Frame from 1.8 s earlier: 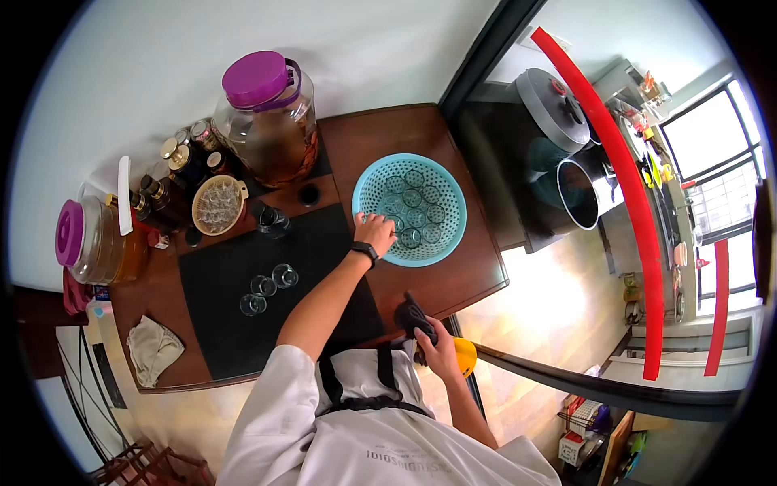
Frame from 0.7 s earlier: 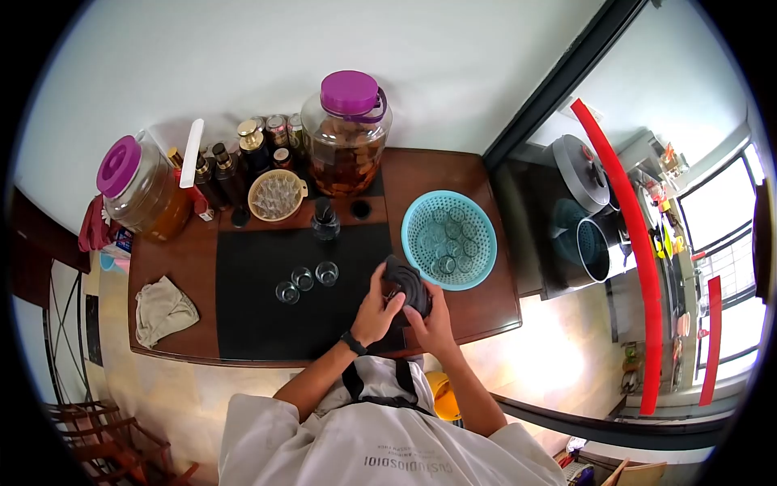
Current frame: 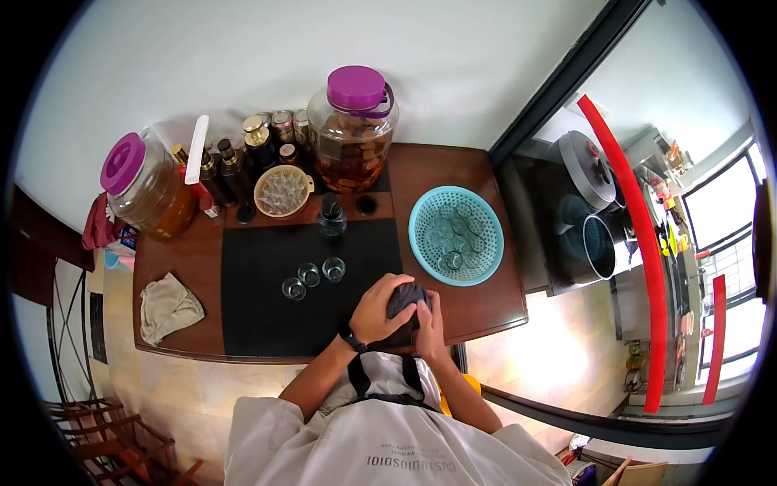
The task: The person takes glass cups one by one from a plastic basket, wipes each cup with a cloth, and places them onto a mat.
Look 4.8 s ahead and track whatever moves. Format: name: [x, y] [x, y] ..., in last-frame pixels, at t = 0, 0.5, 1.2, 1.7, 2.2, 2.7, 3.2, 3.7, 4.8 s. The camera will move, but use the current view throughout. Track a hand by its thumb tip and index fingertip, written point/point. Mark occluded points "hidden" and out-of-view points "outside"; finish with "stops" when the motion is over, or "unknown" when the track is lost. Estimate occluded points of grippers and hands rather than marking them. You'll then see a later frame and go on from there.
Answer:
dark gray cloth: [406, 304] [408, 302] [404, 299] [398, 303] [394, 306] [387, 305] [389, 306] [388, 307] [388, 312]
left hand: [413, 309]/[409, 281] [405, 293]/[403, 278] [402, 291]/[408, 282] [406, 307]/[404, 283] [403, 312]/[397, 280] [401, 312]/[393, 279] [396, 307]/[397, 286] [391, 307]/[395, 288] [373, 299]/[381, 279]
right hand: [419, 303]/[417, 295] [402, 317]/[424, 290] [409, 310]/[424, 290] [420, 296]/[417, 290] [414, 301]/[407, 293] [408, 301]/[405, 286] [399, 320]/[411, 295] [397, 324]/[409, 296] [401, 300]/[396, 292]

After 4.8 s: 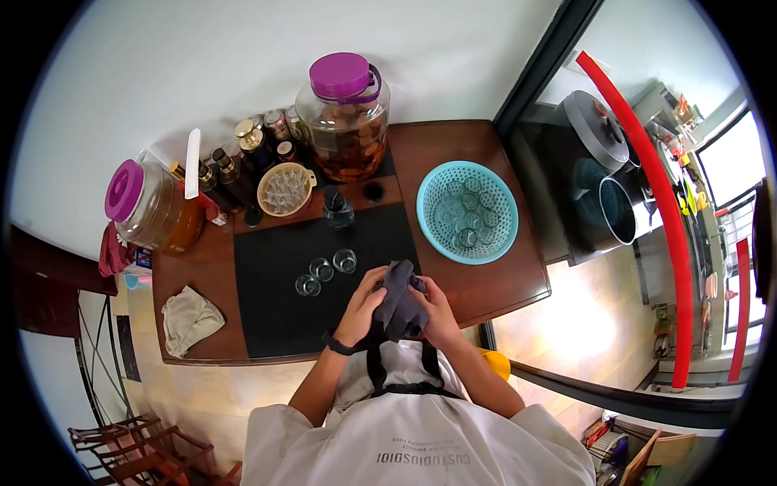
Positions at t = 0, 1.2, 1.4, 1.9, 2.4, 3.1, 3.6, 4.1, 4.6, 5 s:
dark gray cloth: [399, 301] [379, 302] [384, 301] [393, 304] [416, 304] [399, 325] stops
small clear glass cup: hidden hidden hidden hidden [379, 294] [392, 322] [396, 315] [393, 304] stops
left hand: [382, 290]/[389, 269] [356, 270]/[366, 270] [354, 266]/[371, 266] [373, 280]/[383, 280] [393, 305]/[382, 275] [402, 334]/[398, 305] [411, 340]/[410, 305] [393, 299]/[388, 285] [391, 296]/[394, 289] [393, 307]/[391, 293]
right hand: [411, 288]/[407, 279] [378, 323]/[394, 293] [395, 319]/[398, 298] [408, 318]/[411, 292] [439, 283]/[445, 279] [410, 341]/[398, 325] [405, 347]/[387, 320] [400, 327]/[393, 311] stops

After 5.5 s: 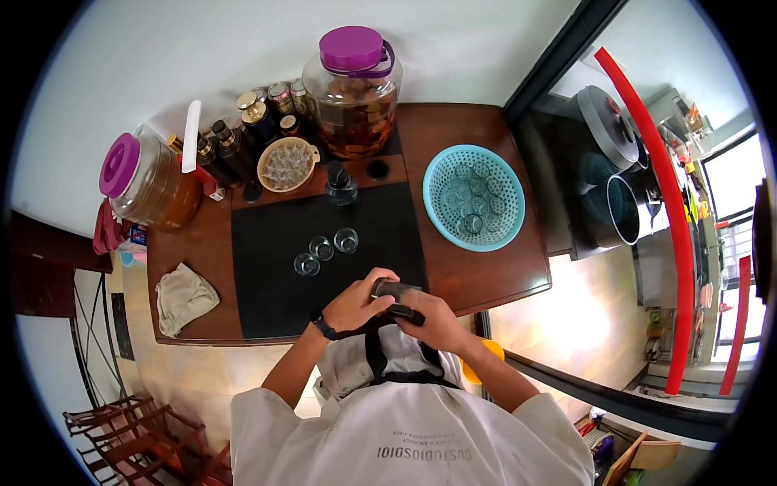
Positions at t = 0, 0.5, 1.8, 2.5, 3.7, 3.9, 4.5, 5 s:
dark gray cloth: [398, 309] [401, 306] [420, 303] [418, 307] [449, 276] [453, 273] [453, 273] [433, 269]
small clear glass cup: [393, 293] [390, 299] [390, 294] [392, 306] [294, 279] stops
small clear glass cup: [471, 224] [471, 224] [471, 224] [471, 224] [471, 224] [471, 224] [470, 226] [449, 225]
left hand: [396, 311]/[393, 284] [398, 317]/[393, 284] [397, 309]/[390, 281] [397, 323]/[397, 284] [305, 285]/[282, 263] [303, 282]/[283, 261] [292, 283]/[276, 269] [364, 271]/[351, 249]
right hand: [400, 321]/[397, 301] [398, 327]/[392, 301] [429, 326]/[418, 301] [425, 297]/[410, 296] [452, 280]/[454, 261] [455, 271]/[456, 253] [456, 242]/[466, 234] [444, 260]/[452, 234]

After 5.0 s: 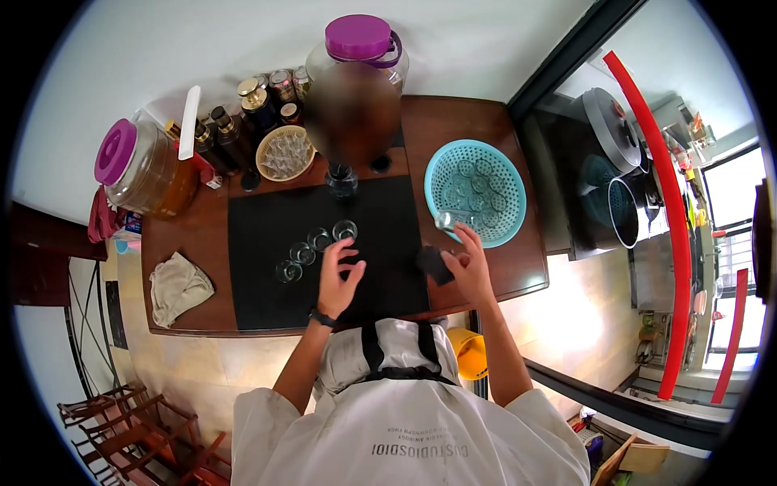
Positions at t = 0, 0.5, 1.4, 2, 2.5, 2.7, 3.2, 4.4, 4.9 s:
dark gray cloth: [433, 265] [413, 291] [394, 305] [398, 298] [398, 303] [404, 296] stops
small clear glass cup: [452, 221] [379, 245] [398, 284] stops
left hand: [363, 265]/[351, 241] [355, 241]/[365, 236] [386, 261]/[391, 266] [391, 266]/[400, 262] [399, 286]/[401, 264] [398, 286]/[397, 264] [399, 297]/[397, 263] [403, 296]/[404, 262] [404, 303]/[398, 268]
right hand: [445, 256]/[454, 230] [410, 293]/[417, 265] [395, 318]/[394, 295] [407, 300]/[404, 284] [409, 306]/[399, 293] [406, 302]/[396, 284] [403, 304]/[396, 288] [413, 305]/[399, 287] [413, 304]/[401, 285]

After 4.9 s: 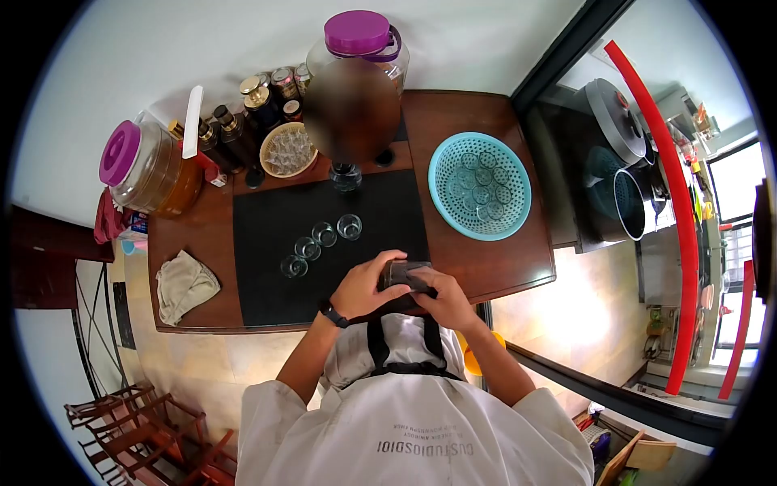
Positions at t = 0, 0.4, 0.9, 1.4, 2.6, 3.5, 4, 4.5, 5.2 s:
dark gray cloth: [408, 288] [409, 289] [406, 291] [412, 290] [406, 284] [409, 289] [402, 294] [389, 276] [388, 275]
small clear glass cup: [407, 275] [409, 277] [407, 278] [409, 282] [411, 293] [410, 289] [406, 298] hidden hidden
left hand: [408, 296]/[402, 260] [409, 296]/[406, 261] [406, 299]/[406, 262] [403, 295]/[407, 268] [408, 313]/[399, 270] [403, 287]/[407, 242] [406, 299]/[414, 268] [391, 266]/[392, 255] [384, 261]/[390, 256]
right hand: [417, 297]/[405, 278] [416, 299]/[405, 284] [415, 300]/[406, 286] [414, 308]/[408, 293] [423, 272]/[414, 260] [405, 309]/[406, 274] [397, 316]/[397, 275] [387, 293]/[404, 253] [393, 290]/[409, 255]

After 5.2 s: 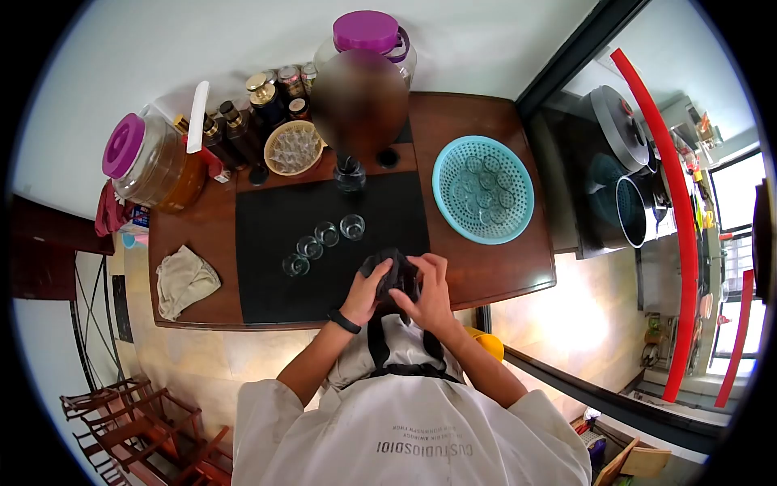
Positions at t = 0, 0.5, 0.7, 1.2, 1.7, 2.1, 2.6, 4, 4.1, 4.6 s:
left hand: [387, 262]/[392, 257] [401, 272]/[392, 244] [404, 285]/[404, 255] [391, 265]/[387, 242] [391, 265]/[386, 249] [396, 267]/[389, 251] [381, 250]/[385, 251] [399, 276]/[394, 261] stops
right hand: [395, 291]/[412, 257] [405, 286]/[406, 285] [405, 300]/[407, 296] [405, 301]/[402, 290] [402, 298]/[401, 290] [399, 306]/[399, 308] [401, 300]/[400, 287] [406, 290]/[401, 291] stops

